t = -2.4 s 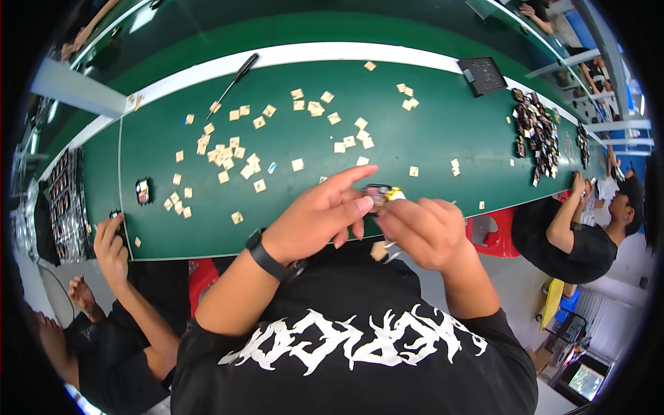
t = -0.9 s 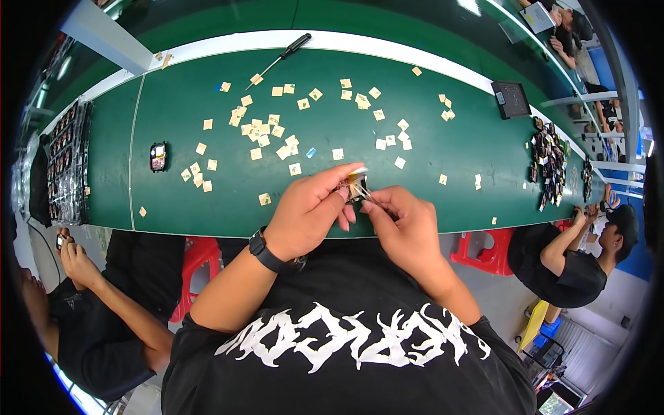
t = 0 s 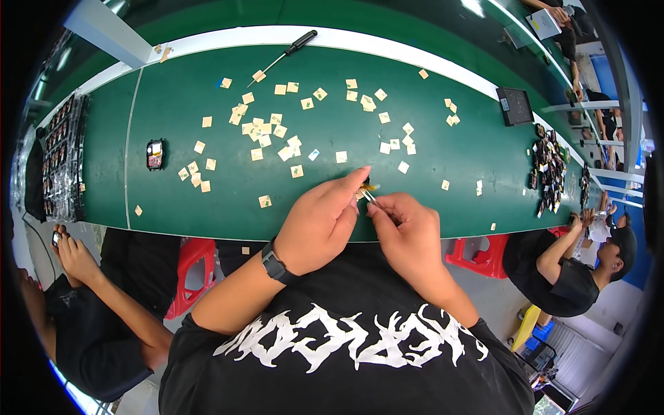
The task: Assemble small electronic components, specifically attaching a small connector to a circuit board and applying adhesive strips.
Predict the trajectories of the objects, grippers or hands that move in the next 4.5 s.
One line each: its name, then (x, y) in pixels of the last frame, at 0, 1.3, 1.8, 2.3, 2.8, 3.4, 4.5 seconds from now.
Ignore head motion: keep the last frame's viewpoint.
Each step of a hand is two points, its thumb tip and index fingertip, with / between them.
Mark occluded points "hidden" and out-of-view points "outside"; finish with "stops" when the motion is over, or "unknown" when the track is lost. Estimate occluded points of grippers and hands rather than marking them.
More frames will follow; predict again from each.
black smartwatch casing with red circuit board: (364, 187) (352, 191) (347, 187) (349, 188) (346, 190) (343, 182) (331, 182)
metal tweezers with stuck paper backings: (371, 199) (380, 208) (387, 198) (388, 190) (387, 175) (371, 164) hidden
left hand: (348, 204)/(364, 167) (348, 191)/(357, 177) (343, 192)/(348, 180) (345, 195)/(353, 182) (343, 199)/(352, 186) (339, 185)/(347, 168) (334, 184)/(334, 169)
right hand: (375, 208)/(378, 208) (372, 206)/(364, 190) (365, 198)/(364, 188) (361, 196)/(362, 192) (352, 193)/(363, 183) (364, 179)/(358, 179) (524, 187)/(534, 185)

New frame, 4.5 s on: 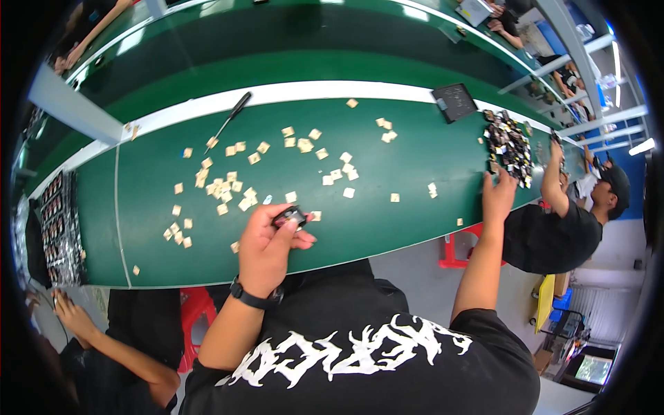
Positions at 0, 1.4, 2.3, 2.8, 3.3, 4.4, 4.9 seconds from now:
black smartwatch casing with red circuit board: (289, 219) (270, 232) (289, 242) (299, 253) (304, 258) (308, 269) (310, 274)
black smartwatch casing with red circuit board: hidden (373, 213) (346, 221) stops
metal tweezers with stuck paper backings: hidden (390, 224) (334, 255) (321, 270) (317, 275) (317, 288) (316, 296)
left hand: (291, 220)/(290, 207) (262, 243)/(276, 208) (270, 244)/(295, 217) (277, 255)/(304, 232) (280, 259)/(309, 234) (290, 269)/(309, 247) (287, 277)/(311, 249)
right hand: (488, 174)/(498, 169) (376, 226)/(389, 218) (345, 258)/(337, 248) (345, 266)/(334, 256) (342, 272)/(332, 264) (341, 285)/(334, 276) (342, 293)/(329, 281)

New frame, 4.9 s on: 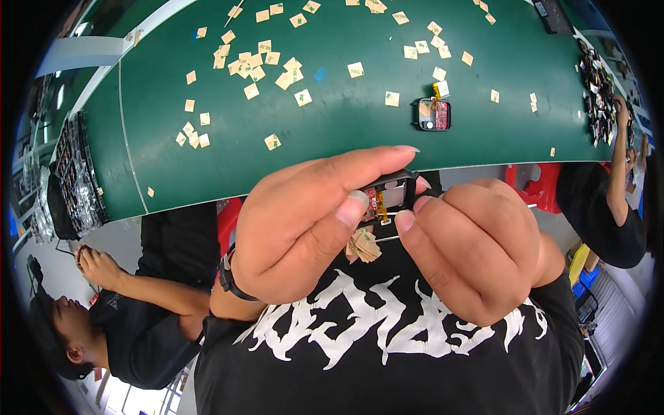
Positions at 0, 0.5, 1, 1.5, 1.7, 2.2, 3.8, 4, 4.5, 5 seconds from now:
black smartwatch casing with red circuit board: (388, 195) (396, 205) (398, 203) (395, 206) (393, 207) (397, 209) (379, 205) (382, 207) (389, 235) (395, 226)
metal tweezers with stuck paper backings: (389, 228) (396, 236) (396, 235) (395, 237) (398, 237) (395, 240) (434, 239) (417, 245) (400, 250) (397, 241)
left hand: (350, 200)/(390, 150) (356, 208)/(393, 159) (361, 208)/(392, 158) (357, 207)/(390, 161) (355, 201)/(382, 162) (360, 209)/(391, 164) (355, 212)/(390, 168) (352, 219)/(388, 163) (343, 226)/(404, 189) (339, 226)/(416, 188)
right hand: (426, 225)/(417, 210) (423, 231)/(419, 220) (422, 235)/(421, 219) (421, 235)/(419, 226) (421, 233)/(422, 217) (425, 241)/(417, 228) (449, 244)/(455, 217) (436, 252)/(439, 226) (422, 254)/(425, 236) (424, 243)/(426, 230)

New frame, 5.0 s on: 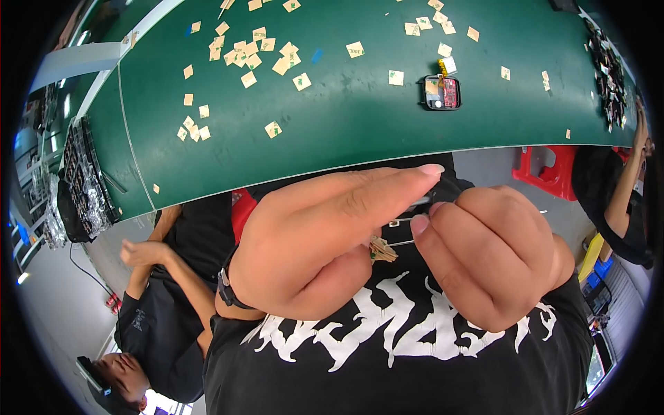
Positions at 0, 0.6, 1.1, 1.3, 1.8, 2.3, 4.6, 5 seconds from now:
black smartwatch casing with red circuit board: (399, 217) (144, 133) (133, 136) stops
black smartwatch casing with red circuit board: (442, 92) (442, 92) (442, 94) (414, 94) (387, 109) (392, 105) (381, 99) (377, 106)
metal tweezers with stuck paper backings: (406, 232) (508, 105) (471, 107) (467, 106) (467, 111) (423, 106) (447, 104) (437, 82)
left hand: (341, 218)/(423, 174) (141, 135)/(135, 123) (197, 105)/(181, 94) (382, 108)/(378, 57) (391, 119)/(404, 86) (394, 121)/(397, 82) (389, 125)/(402, 69) (385, 129)/(403, 65)
right hand: (435, 234)/(436, 221) (466, 126)/(487, 105) (438, 125)/(453, 85) (416, 134)/(435, 90) (475, 115)/(447, 103) (440, 119)/(438, 104) (408, 112)/(407, 102) (395, 107)/(404, 95)

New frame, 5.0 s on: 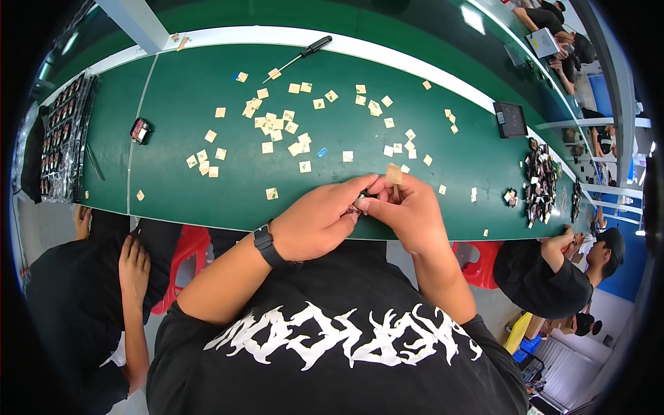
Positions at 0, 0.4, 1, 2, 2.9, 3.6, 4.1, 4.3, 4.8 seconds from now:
black smartwatch casing with red circuit board: (362, 199) (347, 190) (357, 194) (347, 212) (106, 165) (111, 168) stops
black smartwatch casing with red circuit board: (510, 197) (510, 197) (510, 199) hidden (390, 206) (362, 213) (347, 189) (350, 191) (342, 190)
metal tweezers with stuck paper backings: (395, 189) (455, 175) hidden hidden (391, 231) (386, 233) (364, 203) (360, 200) (355, 196)
left hand: (354, 214)/(378, 174) (348, 187)/(363, 169) (349, 206)/(368, 167) (327, 231)/(367, 183) (109, 168)/(94, 158) (354, 214)/(367, 189) (341, 189)/(344, 175) (340, 190)/(343, 179) (329, 181)/(338, 173)
right hand: (362, 201)/(370, 193) (443, 176)/(439, 177) (500, 194)/(518, 194) (503, 193)/(509, 195) (373, 220)/(393, 185) (373, 236)/(386, 205) (374, 216)/(376, 209) (370, 216)/(373, 207) (363, 208)/(365, 201)

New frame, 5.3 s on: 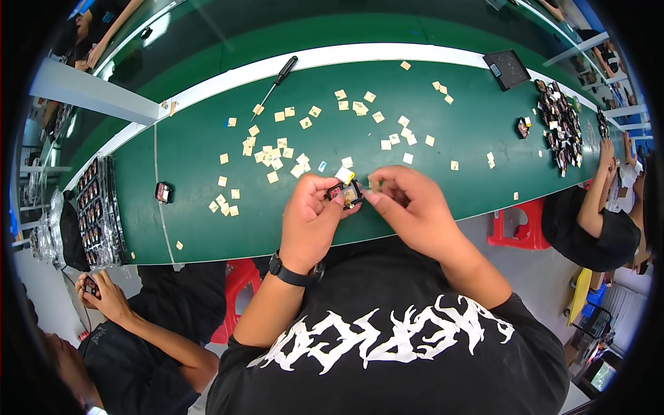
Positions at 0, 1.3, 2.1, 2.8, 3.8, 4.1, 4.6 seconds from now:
black smartwatch casing with red circuit board: (344, 194) (339, 187) (347, 190) (349, 186) (351, 189) (347, 190) (360, 192)
metal tweezers with stuck paper backings: (382, 190) hidden (392, 181) (384, 183) (386, 168) (380, 164) (381, 180)
left hand: (341, 197)/(338, 182) (337, 189)/(331, 179) (346, 196)/(349, 174) (345, 199)/(351, 170) (346, 201)/(352, 168) (345, 201)/(350, 171) (351, 198)/(354, 175)
right hand: (377, 196)/(379, 188) (387, 177)/(391, 174) (364, 197)/(377, 195) (363, 191)/(366, 190) (355, 185)/(366, 181) (352, 185)/(366, 178) (372, 193)/(369, 191)

